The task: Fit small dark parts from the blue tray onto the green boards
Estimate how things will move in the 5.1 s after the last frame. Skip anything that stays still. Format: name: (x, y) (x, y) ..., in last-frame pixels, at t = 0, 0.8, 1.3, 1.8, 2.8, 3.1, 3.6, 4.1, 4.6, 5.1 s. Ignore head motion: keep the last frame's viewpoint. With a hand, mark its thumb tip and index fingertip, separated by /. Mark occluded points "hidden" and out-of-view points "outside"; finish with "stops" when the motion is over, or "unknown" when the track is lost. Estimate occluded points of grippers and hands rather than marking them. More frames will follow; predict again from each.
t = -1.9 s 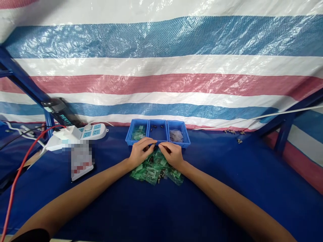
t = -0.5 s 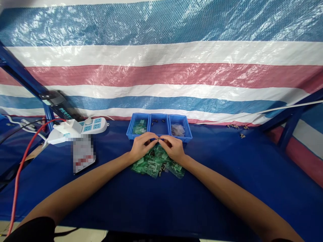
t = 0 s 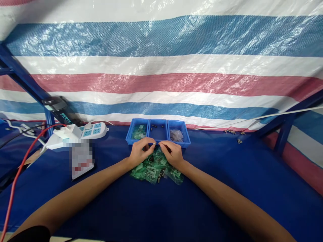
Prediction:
small clear plastic bag: hidden hidden hidden (169, 145) (158, 143) stops
right hand: (162, 144)/(158, 144) (159, 146)/(157, 144) (168, 144)/(165, 145) (169, 142)/(171, 146) (161, 143)/(160, 145) (159, 146)/(159, 148) (158, 148)/(158, 150) (161, 146)/(161, 147) stops

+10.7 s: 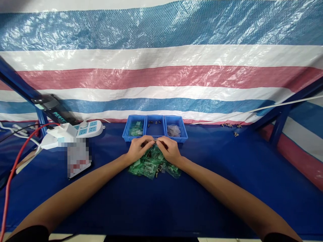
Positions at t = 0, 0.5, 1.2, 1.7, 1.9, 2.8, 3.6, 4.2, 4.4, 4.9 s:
left hand: (154, 141)/(154, 140) (151, 141)/(153, 138) (147, 139)/(152, 139) (151, 141)/(152, 138) (151, 141)/(152, 138) (152, 140)/(154, 138) (154, 142)/(153, 138) stops

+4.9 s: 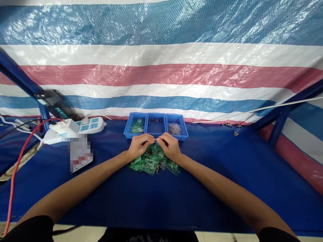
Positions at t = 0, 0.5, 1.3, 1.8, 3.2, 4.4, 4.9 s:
left hand: (153, 141)/(154, 143) (153, 142)/(154, 145) (154, 140)/(157, 137) (154, 140)/(155, 138) (151, 140)/(149, 131) (152, 139)/(151, 136) (152, 139)/(153, 137)
right hand: (158, 139)/(158, 143) (158, 140)/(158, 144) (157, 140)/(157, 141) (158, 140)/(157, 141) (157, 138)/(157, 141) (168, 143)/(166, 144) (170, 143)/(166, 140)

